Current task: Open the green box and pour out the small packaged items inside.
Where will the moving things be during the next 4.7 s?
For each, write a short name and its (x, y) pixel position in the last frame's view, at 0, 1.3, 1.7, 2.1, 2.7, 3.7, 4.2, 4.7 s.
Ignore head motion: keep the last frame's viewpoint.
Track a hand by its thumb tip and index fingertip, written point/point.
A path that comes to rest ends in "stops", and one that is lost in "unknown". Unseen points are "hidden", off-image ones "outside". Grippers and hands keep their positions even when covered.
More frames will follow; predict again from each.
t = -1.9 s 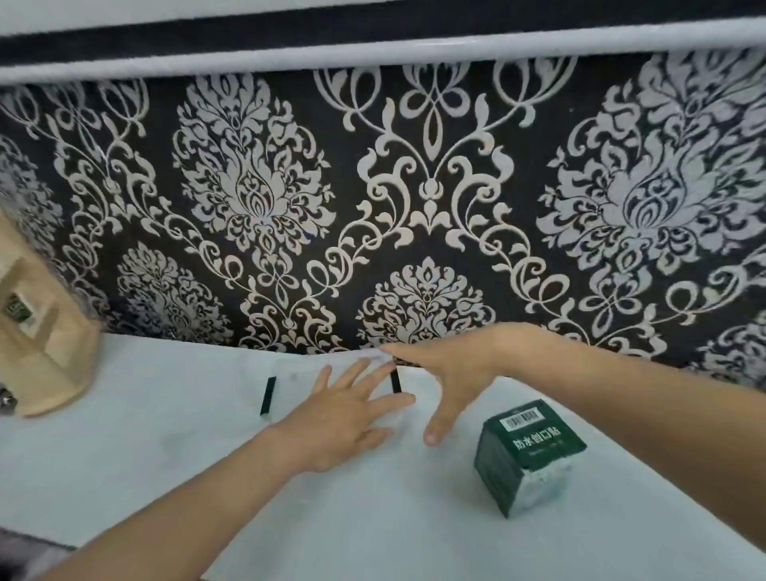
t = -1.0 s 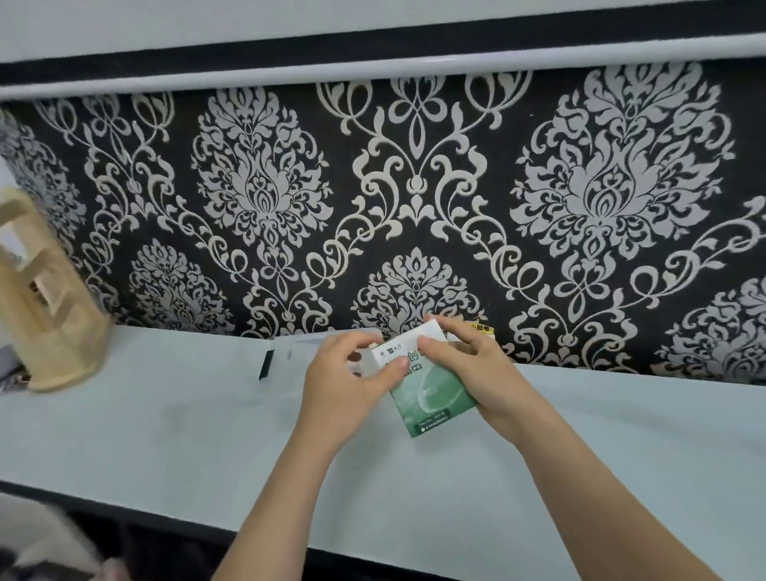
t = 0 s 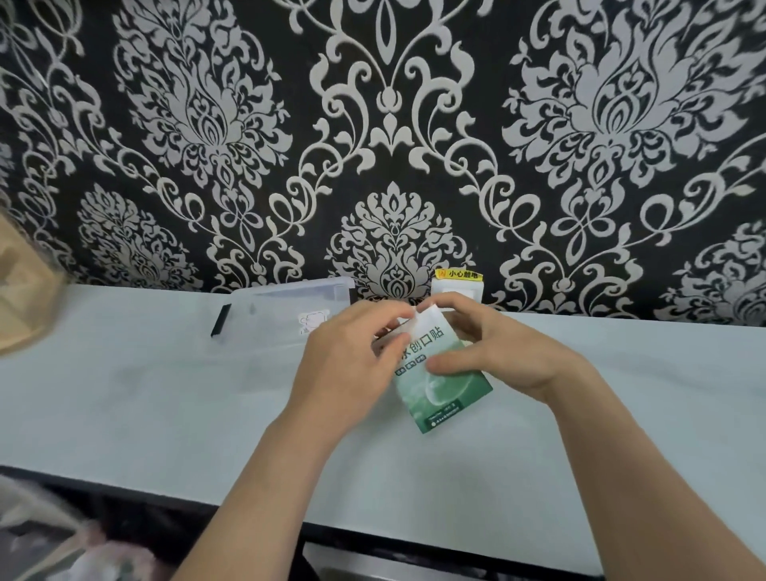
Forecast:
green and white bandage carton: (433, 370) (453, 374) (458, 375) (459, 359) (466, 355) (474, 362) (478, 378) (476, 374)
pile of wrapped bandages: hidden hidden hidden (453, 343) (472, 320) (471, 333) (478, 347) (477, 347)
left hand: (409, 335)/(418, 313) (429, 349)/(421, 318) (430, 344)/(429, 328) (389, 299)/(376, 305) (475, 336)/(448, 299) (430, 315)/(446, 286) (439, 325)/(451, 337) (451, 322)/(463, 319)
right hand: (428, 370)/(414, 317) (453, 354)/(434, 301) (452, 398)/(425, 323) (451, 387)/(438, 303) (511, 303)/(493, 280) (502, 317)/(485, 289) (497, 319)/(473, 333) (486, 402)/(474, 313)

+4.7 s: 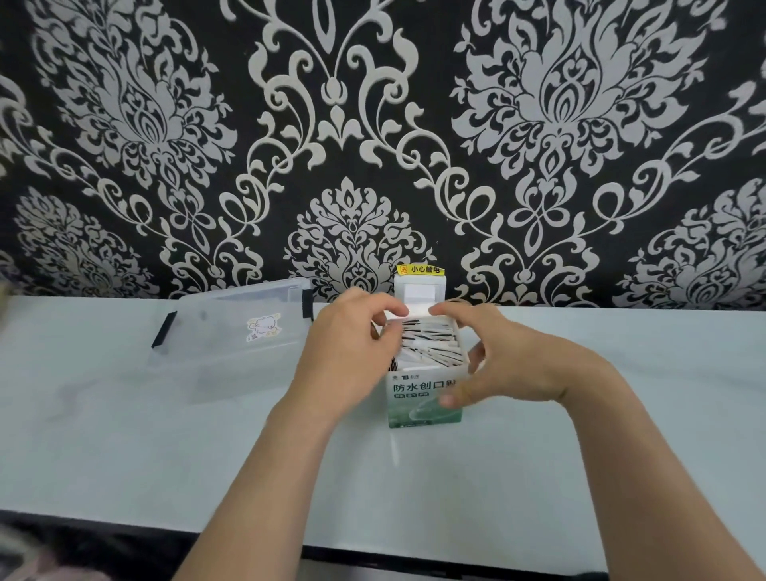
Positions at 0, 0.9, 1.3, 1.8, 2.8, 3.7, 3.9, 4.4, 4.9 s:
green and white bandage carton: (426, 374) (424, 363) (439, 363) (449, 317) (446, 306) (436, 313) (446, 318) (474, 317) (482, 310)
pile of wrapped bandages: (427, 345) (417, 332) (430, 330) (440, 312) (434, 305) (424, 310) (435, 314) (461, 313) (463, 305)
left hand: (400, 321)/(412, 317) (407, 363)/(400, 361) (411, 367)/(418, 349) (372, 315)/(379, 284) (383, 302)/(395, 301) (374, 325)/(390, 316) (421, 331)/(430, 309) (439, 321)/(447, 314) (378, 300)/(406, 285)
right hand: (435, 402)/(426, 310) (429, 380)/(409, 304) (442, 371)/(415, 300) (466, 337)/(447, 268) (464, 333)/(443, 267) (447, 339)/(423, 276) (455, 348)/(428, 281) (477, 345)/(457, 276) (506, 335)/(475, 273)

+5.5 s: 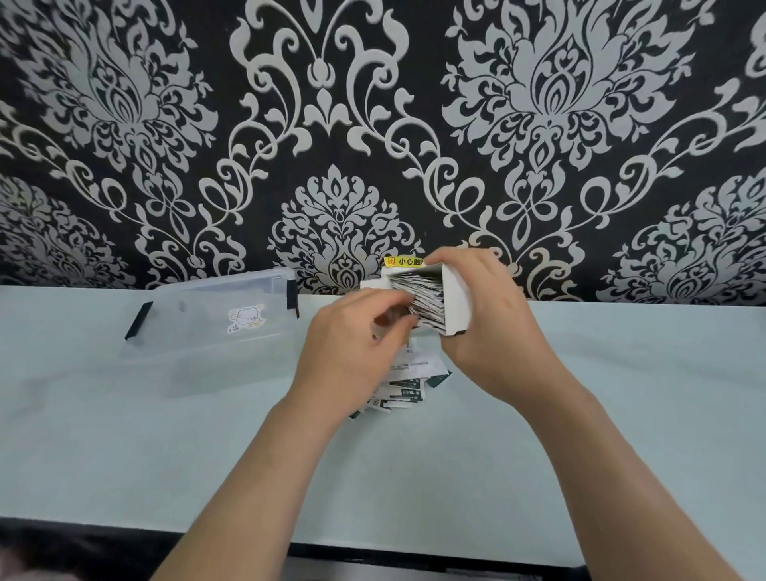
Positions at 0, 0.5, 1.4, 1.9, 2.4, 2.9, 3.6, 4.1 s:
green and white bandage carton: (434, 302) (447, 294) (501, 298) (526, 293) (545, 294) (599, 280) (485, 289) (466, 272)
pile of wrapped bandages: (421, 302) (410, 319) (408, 347) (412, 355) (416, 361) (434, 370) (442, 384) (442, 384)
left hand: (411, 315)/(415, 299) (410, 320)/(392, 305) (453, 345)/(446, 322) (422, 353)/(432, 320) (493, 386)/(476, 327) (512, 410)/(504, 347) (449, 336)/(465, 317) (435, 324)/(443, 316)
right hand: (453, 334)/(425, 263) (448, 342)/(415, 276) (520, 365)/(464, 307) (547, 325)/(494, 307) (572, 321)/(515, 299) (601, 332)/(580, 265) (516, 333)/(457, 287) (497, 327)/(434, 274)

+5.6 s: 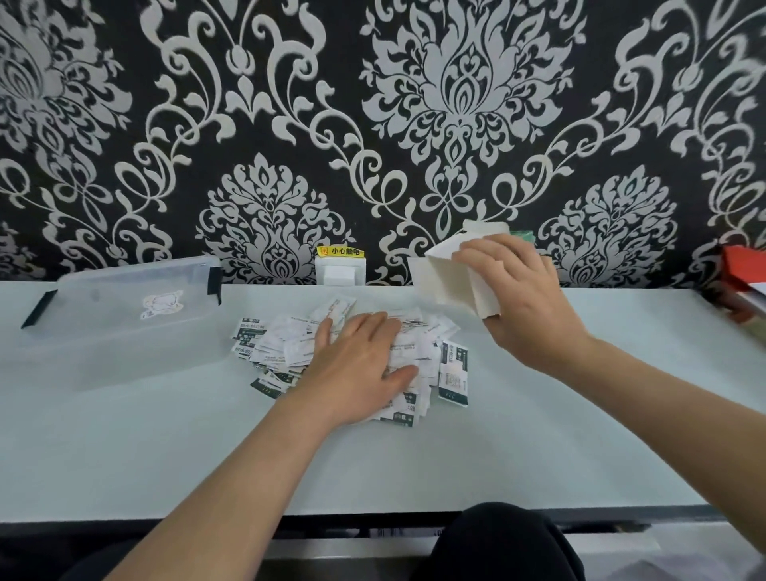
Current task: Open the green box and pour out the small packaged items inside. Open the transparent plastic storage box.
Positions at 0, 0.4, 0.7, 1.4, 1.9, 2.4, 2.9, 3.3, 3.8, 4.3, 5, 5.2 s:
green and white bandage carton: (481, 268) (443, 256) (481, 295) stops
clear plastic storage box with black latches: (127, 317) (127, 317) (127, 317) (127, 317) (155, 335) (156, 343) (135, 341) (137, 344) (186, 278) (171, 260) (133, 322) (137, 319)
clear plastic lid with sticker: (129, 295) (129, 295) (129, 295) (129, 295) (147, 306) (142, 313) (116, 310) (86, 295) outside (109, 367) (139, 370) (139, 370)
left hand: (414, 362)/(398, 314) (389, 309)/(379, 278) (398, 355)/(385, 317) (234, 296)/(256, 278) (54, 318)/(62, 307) (19, 365)/(41, 312) (35, 325)/(62, 336) (27, 306)/outside outside (70, 388)/(76, 358) (27, 325)/(31, 318) (2, 310)/outside
right hand: (493, 309)/(459, 254) (437, 282)/(467, 220) (476, 298)/(512, 263) (310, 283)/(312, 251) (206, 279)/(216, 276) (250, 282)/(231, 295) (224, 291)/(226, 307) (219, 279)/(223, 304) (262, 274)/(247, 276) (253, 279)/(247, 283) (207, 295)/(214, 313) (239, 271)/(253, 256)

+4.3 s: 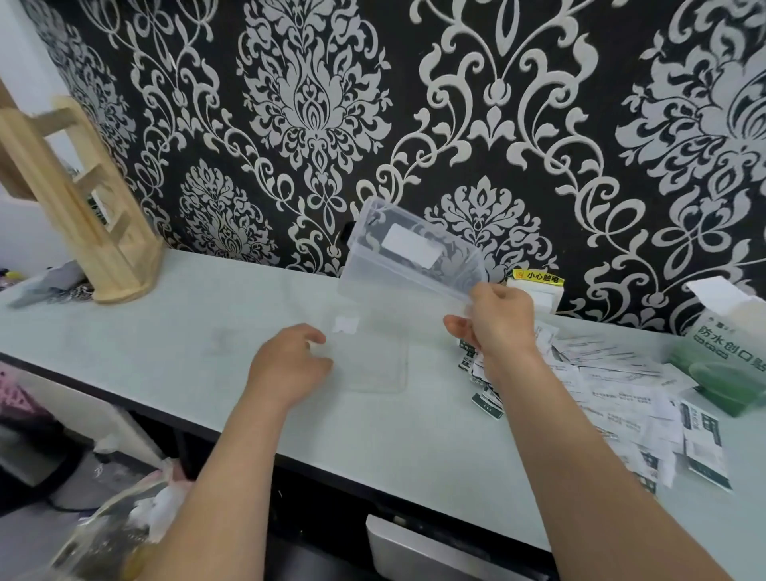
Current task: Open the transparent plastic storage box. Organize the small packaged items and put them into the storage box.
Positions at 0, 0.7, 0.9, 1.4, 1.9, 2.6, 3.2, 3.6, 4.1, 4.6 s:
clear plastic storage box with black latches: (410, 268) (380, 317) stops
clear plastic lid with sticker: (361, 352) (387, 361) stops
small stack of wrapped bandages: hidden hidden hidden hidden (543, 323) (575, 330) (659, 373) (668, 357) (603, 324) (617, 328)
left hand: (324, 361)/(326, 337) (318, 307)/(308, 300) (312, 293)/(290, 257) (562, 402)/(562, 359) (536, 329)/(545, 346) (573, 322)/(570, 303) (615, 449)/(629, 388) (607, 396)/(612, 391) (584, 323)/(593, 309) (579, 334)/(588, 279)
right hand: (481, 296)/(469, 298) (443, 304)/(439, 321) (481, 288)/(483, 274) (569, 393)/(556, 336) (569, 328)/(566, 293) (563, 310)/(541, 297) (646, 383)/(639, 383) (646, 366)/(643, 361) (643, 290)/(578, 301) (636, 285)/(560, 297)

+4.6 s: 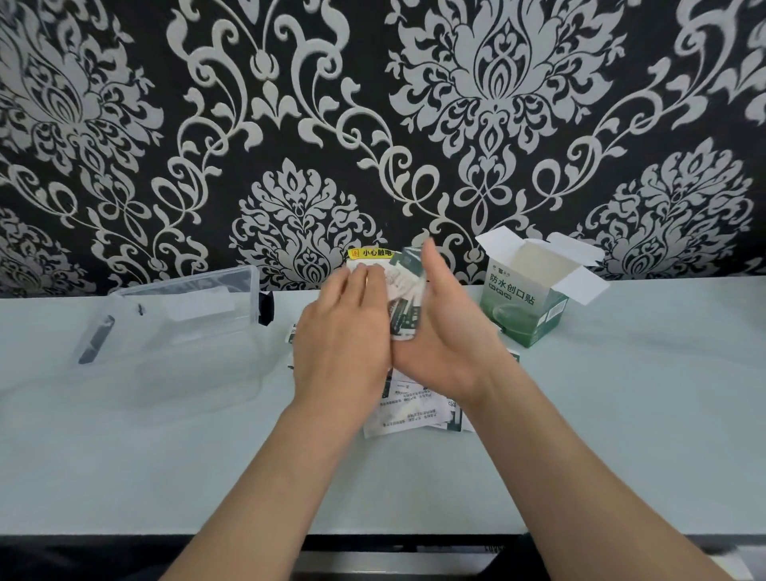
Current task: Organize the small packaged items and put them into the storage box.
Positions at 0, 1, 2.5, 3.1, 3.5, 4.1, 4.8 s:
small stack of wrapped bandages: (403, 295) (480, 291) (493, 289) (415, 307) (412, 330) (400, 331) (364, 316)
left hand: (371, 308)/(372, 251) (411, 361)/(412, 359) (445, 369)/(446, 329) (418, 309)/(423, 292) (426, 388)/(441, 276) (416, 351)/(411, 291) (358, 285)/(364, 292)
right hand: (407, 250)/(351, 275) (462, 265)/(446, 285) (463, 294)/(472, 295) (399, 265)/(370, 287) (379, 323)/(379, 330) (373, 305)/(369, 332) (364, 317)/(355, 319)

